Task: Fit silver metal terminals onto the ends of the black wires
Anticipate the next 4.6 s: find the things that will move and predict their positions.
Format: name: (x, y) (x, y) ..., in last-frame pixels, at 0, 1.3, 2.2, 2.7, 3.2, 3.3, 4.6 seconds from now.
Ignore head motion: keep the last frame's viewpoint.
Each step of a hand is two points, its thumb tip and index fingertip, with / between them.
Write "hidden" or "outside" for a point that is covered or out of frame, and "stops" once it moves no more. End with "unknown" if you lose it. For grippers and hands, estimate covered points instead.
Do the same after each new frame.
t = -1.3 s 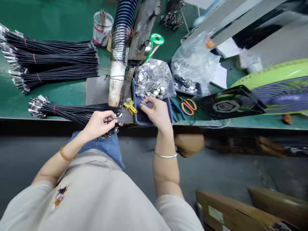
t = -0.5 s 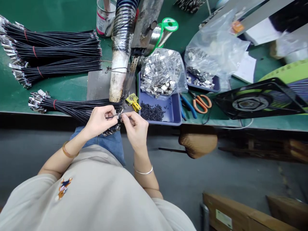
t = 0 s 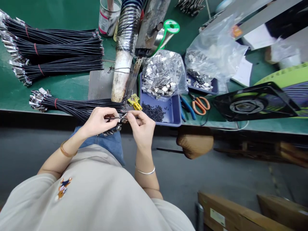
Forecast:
black wire with silver terminal: (112, 118) (112, 114) (114, 110) (113, 116) hidden hidden hidden
left hand: (118, 120)/(116, 122) (120, 114)/(121, 118) (121, 110)/(123, 112) (120, 116)/(121, 120) (107, 110)/(108, 109) (103, 106)/(105, 102) (111, 112)/(110, 111)
right hand: (126, 113)/(124, 116) (149, 116)/(150, 111) (128, 111)/(127, 114) (136, 115)/(135, 116) (164, 102)/(165, 104) (161, 98)/(162, 100) (158, 99)/(162, 103)

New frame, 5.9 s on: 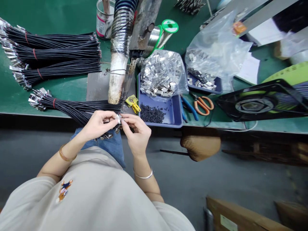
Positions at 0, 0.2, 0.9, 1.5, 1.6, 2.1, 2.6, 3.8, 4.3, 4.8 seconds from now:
black wire: (108, 120) (108, 120) (106, 122) (108, 117) (109, 116) (109, 113) stops
silver metal terminal: (119, 119) (118, 119) (117, 123) (119, 117) (120, 117) (122, 112) (124, 110) (122, 113) stops
left hand: (121, 122)/(117, 126) (123, 122)/(115, 127) (119, 129)/(116, 130) (119, 119)/(117, 122) (119, 118)/(118, 121) (118, 113)/(118, 117) (119, 112)/(120, 115) (118, 115)/(120, 117) stops
right hand: (122, 121)/(120, 122) (122, 122)/(119, 124) (120, 123)/(119, 124) (125, 123)/(124, 124) (127, 121)/(127, 121) (124, 119)/(123, 124) (123, 118)/(121, 123) (125, 118)/(123, 120) (125, 116)/(125, 119) (126, 117)/(127, 122)

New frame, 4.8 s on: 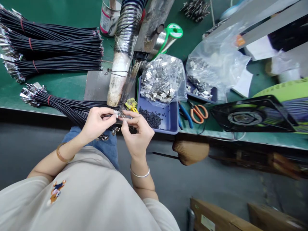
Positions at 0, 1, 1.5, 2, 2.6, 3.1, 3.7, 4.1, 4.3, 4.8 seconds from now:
black wire: (108, 116) (106, 114) (105, 118) (103, 124) (102, 120) (106, 121) (106, 123) (105, 121) (106, 119) (108, 117)
silver metal terminal: (121, 115) (119, 112) (117, 116) (115, 127) (112, 120) (118, 118) (119, 120) (119, 122) (120, 121) (120, 116)
left hand: (116, 117)/(119, 120) (117, 115)/(118, 114) (117, 119)/(116, 118) (117, 130)/(115, 132) (113, 123)/(111, 124) (114, 122)/(110, 123) (115, 127)/(111, 128) (115, 123)/(117, 125) (115, 121)/(117, 123) (115, 115)/(118, 118)
right hand: (124, 121)/(124, 126) (122, 117)/(120, 122) (130, 121)/(128, 122) (122, 125)/(122, 130) (140, 106)/(144, 108) (122, 117)/(123, 118) (122, 117)/(123, 117) (132, 124)/(130, 119) (144, 125)/(147, 119) (122, 118)/(123, 122)

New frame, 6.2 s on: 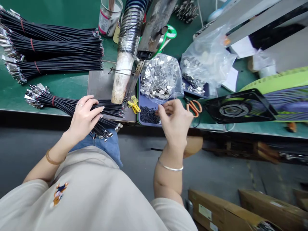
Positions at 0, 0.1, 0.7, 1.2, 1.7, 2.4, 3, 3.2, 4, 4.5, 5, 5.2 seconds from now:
black wire: hidden hidden (96, 112) (110, 117) (112, 118) (112, 119) (114, 116) (114, 117) (112, 115) (113, 113) stops
silver metal terminal: hidden hidden (150, 105) (150, 111) (122, 116) (125, 117) (125, 117) (124, 117) (125, 114) (128, 111) stops
left hand: (101, 113)/(104, 112) (101, 108)/(103, 108) (103, 108)/(104, 110) (118, 116)/(119, 121) (121, 119)/(121, 122) (122, 121)/(120, 123) (122, 119)/(122, 115) (124, 120)/(124, 121) (122, 116)/(123, 117) (122, 113)/(121, 116) stops
right hand: (157, 105)/(162, 109) (156, 98)/(159, 102) (150, 108)/(154, 110) (149, 112)/(155, 117) (125, 118)/(123, 120) (133, 120)/(132, 121) (127, 124)/(129, 125) (127, 125)/(129, 126) (132, 120)/(131, 120) (127, 118)/(126, 121) (128, 116)/(126, 119) (126, 118)/(126, 122)

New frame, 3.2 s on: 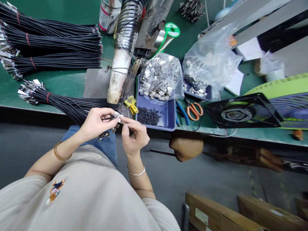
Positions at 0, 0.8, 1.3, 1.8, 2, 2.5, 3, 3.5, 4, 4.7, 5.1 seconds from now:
silver metal terminal: (119, 117) (120, 114) (123, 111) (124, 108) (124, 110) (120, 114) (122, 110) (122, 110) (122, 110) (121, 110) (124, 112)
left hand: (119, 121)/(119, 121) (116, 116)/(118, 118) (117, 113)/(117, 116) (118, 111)/(118, 114) (117, 113)/(118, 115) (116, 115)/(119, 119) (117, 112)/(120, 114) stops
right hand: (122, 126)/(123, 126) (127, 120)/(126, 120) (122, 118)/(120, 121) (123, 117)/(120, 119) (121, 118)/(120, 123) (124, 116)/(123, 119) (124, 115)/(123, 118) (124, 116)/(123, 119) (124, 116)/(123, 119) (124, 116)/(123, 119) (126, 117)/(125, 121)

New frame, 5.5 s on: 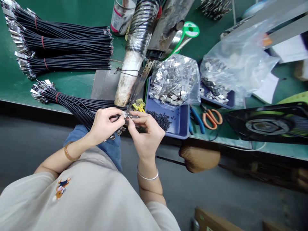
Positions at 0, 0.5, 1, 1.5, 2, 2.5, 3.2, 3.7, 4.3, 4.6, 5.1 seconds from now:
black wire: (115, 117) (115, 117) (113, 117) (111, 116) (112, 115) (113, 121) (111, 122) (113, 120) stops
silver metal terminal: (128, 115) (129, 115) (128, 116) (125, 115) (125, 113) (127, 125) (124, 124) (125, 118) stops
left hand: (123, 117)/(126, 119) (124, 115)/(128, 118) (123, 118)/(123, 120) (120, 117)/(122, 117) (121, 115)/(124, 116) (121, 122)/(120, 127) (123, 127)/(118, 130) (120, 123)/(120, 124) stops
right hand: (130, 120)/(130, 125) (130, 119)/(129, 124) (131, 120)/(128, 124) (128, 119)/(128, 123) (128, 119)/(126, 123) (154, 127)/(152, 127) (147, 108)/(148, 109) (159, 114)/(160, 117) (127, 122)/(124, 126) (133, 121)/(131, 126) (129, 120)/(127, 127)

